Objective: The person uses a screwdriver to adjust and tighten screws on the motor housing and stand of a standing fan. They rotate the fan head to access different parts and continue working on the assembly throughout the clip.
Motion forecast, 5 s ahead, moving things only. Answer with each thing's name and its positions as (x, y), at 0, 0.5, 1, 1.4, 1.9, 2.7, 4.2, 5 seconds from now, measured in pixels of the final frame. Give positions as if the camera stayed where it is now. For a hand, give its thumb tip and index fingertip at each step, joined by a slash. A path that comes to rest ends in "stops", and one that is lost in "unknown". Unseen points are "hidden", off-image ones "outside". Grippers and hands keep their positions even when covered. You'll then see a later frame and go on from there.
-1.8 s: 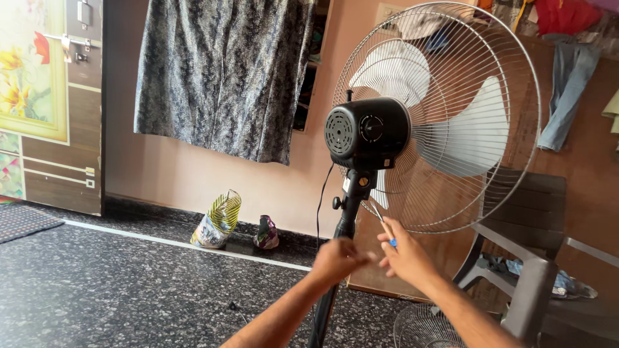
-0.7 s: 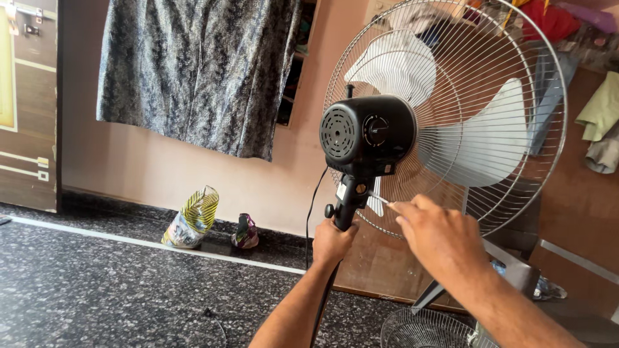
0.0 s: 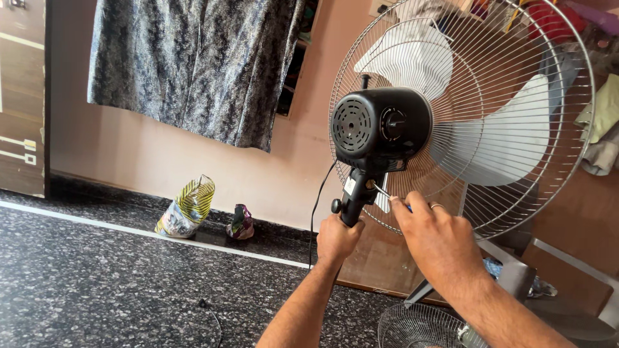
screwdriver with blue and orange handle: (395, 200) (391, 203) (390, 203) (391, 202) (391, 201) (394, 203) (428, 197) (450, 35)
right hand: (418, 221)/(400, 195) (412, 230)/(397, 200) (411, 227)/(386, 194) (416, 227)/(390, 195) (412, 227)/(392, 196) (412, 226)/(390, 194) (443, 216)/(433, 184) (451, 53)/(464, 21)

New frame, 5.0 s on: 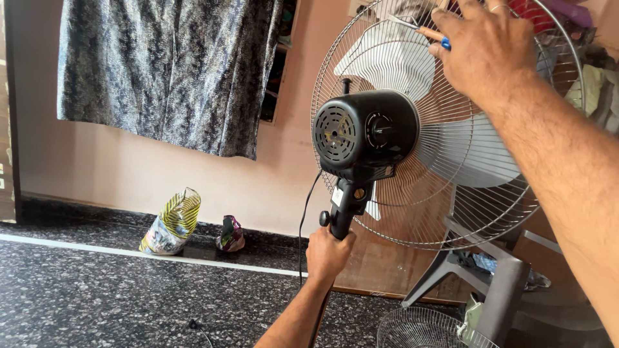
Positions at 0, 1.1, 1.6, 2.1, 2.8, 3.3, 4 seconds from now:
screwdriver with blue and orange handle: (427, 33) (419, 29) (427, 36) (440, 47) (434, 59) (437, 112) (435, 175)
left hand: (350, 235)/(342, 239) (349, 238)/(342, 244) (349, 236)/(342, 241) (348, 237)/(339, 238) (348, 234)/(337, 234) stops
right hand: (430, 51)/(441, 17) (423, 51)/(446, 25) (430, 59)/(454, 36) (440, 70)/(464, 48) (436, 80)/(456, 49) (449, 133)/(459, 104) (445, 199)/(450, 173)

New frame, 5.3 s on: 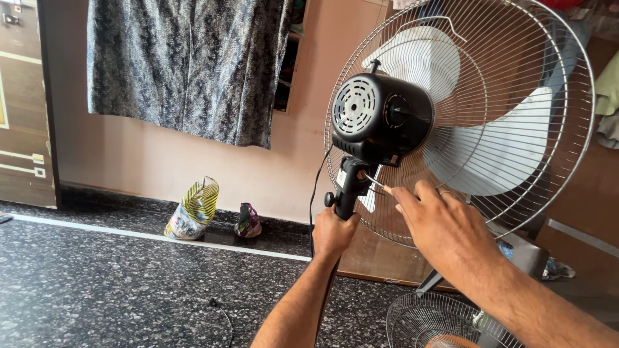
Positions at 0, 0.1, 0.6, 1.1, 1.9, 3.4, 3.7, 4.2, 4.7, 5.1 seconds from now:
black standing fan: (388, 121) (388, 120) (389, 120) (390, 118) (389, 119) (386, 119) (380, 122) (378, 123) (381, 120) (375, 124)
screwdriver with blue and orange handle: (389, 190) (388, 190) (388, 191) (386, 190) (386, 192) (401, 217) (382, 242) (388, 241) (379, 251) (349, 259)
right hand: (404, 213)/(401, 185) (407, 214)/(401, 185) (407, 215)/(400, 186) (423, 217)/(399, 186) (414, 215)/(392, 185) (404, 237)/(406, 230) (374, 251)/(383, 244) (380, 253)/(382, 247) (359, 263)/(376, 257) (320, 271)/(337, 262)

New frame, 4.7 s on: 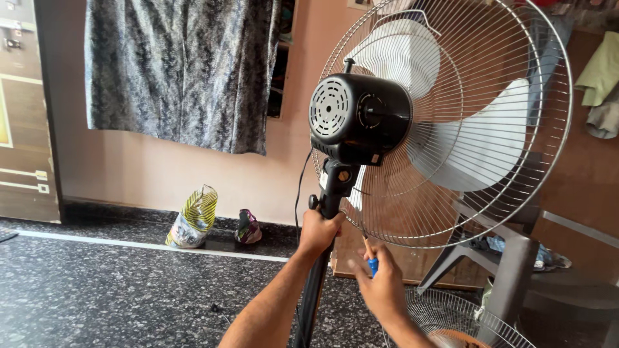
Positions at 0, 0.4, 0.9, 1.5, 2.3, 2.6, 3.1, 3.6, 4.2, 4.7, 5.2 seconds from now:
black standing fan: (366, 120) (360, 124) (365, 119) (374, 120) (384, 120) (387, 123) (387, 127) (389, 128) (366, 123) (354, 123) (363, 118)
screwdriver with blue and orange handle: (368, 248) (341, 258) (348, 255) (356, 248) (366, 250) (369, 251) (370, 255) (371, 259) (354, 256) (344, 258) (349, 249)
left hand: (342, 215)/(338, 222) (340, 215)/(336, 221) (345, 211)/(340, 218) (353, 206)/(345, 210) (361, 208)/(352, 213) (364, 210)/(352, 215) (369, 215)/(360, 221) (372, 215)/(367, 223) (353, 213)/(349, 223) (344, 210)/(338, 222) (351, 203)/(346, 213)
right hand: (350, 261)/(366, 254) (313, 271)/(330, 262) (320, 263)/(339, 263) (330, 258)/(346, 254) (342, 259)/(356, 257) (344, 263)/(358, 261) (341, 267)/(356, 264) (338, 267)/(358, 268) (325, 268)/(341, 263) (318, 267)/(331, 265) (327, 257)/(340, 260)

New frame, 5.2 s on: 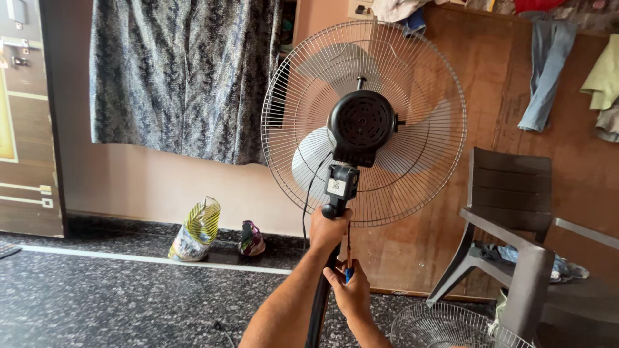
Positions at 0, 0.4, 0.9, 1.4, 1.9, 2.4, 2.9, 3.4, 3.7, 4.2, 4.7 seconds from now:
screwdriver with blue and orange handle: (349, 260) (354, 259) (398, 243) (411, 137) (404, 134) (402, 130) (396, 132) (388, 131) (392, 130) stops
left hand: (350, 212)/(344, 223) (353, 209)/(344, 211) (355, 212)/(348, 215) (358, 212)/(351, 215) (360, 215)/(353, 216) stops
right hand: (326, 269)/(340, 271) (334, 267)/(343, 267) (391, 258)/(405, 246) (433, 156)/(428, 137) (447, 142)/(428, 135) (435, 147)/(429, 146) (431, 151)/(427, 147) (421, 140)/(422, 139) (423, 135)/(422, 135) (416, 140)/(417, 139) (417, 134)/(409, 125)

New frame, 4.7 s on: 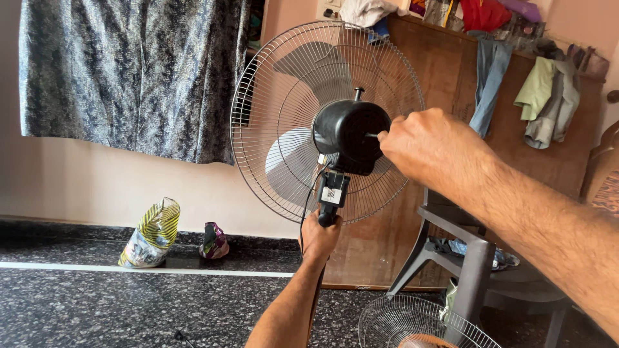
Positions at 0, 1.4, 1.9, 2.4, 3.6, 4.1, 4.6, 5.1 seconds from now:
black standing fan: (345, 134) (345, 136) (346, 136) (344, 135) (342, 136) (337, 136) (335, 137) (332, 132)
screwdriver with blue and orange handle: (381, 136) (385, 144) (385, 138) (378, 137) (391, 141) (379, 211) (358, 216) (331, 188)
left hand: (339, 219)/(332, 220) (338, 219)/(333, 220) (339, 219)/(332, 220) (338, 219)/(331, 220) (336, 219)/(329, 218) (331, 219)/(325, 223) (329, 220)/(322, 220) (328, 235)/(306, 222)
right hand: (403, 140)/(395, 131) (397, 164)/(403, 149) (411, 148)/(407, 141) (406, 147)/(392, 138) (430, 155)/(396, 135) (393, 230)/(390, 209) (360, 226)/(362, 220) (331, 199)/(328, 175)

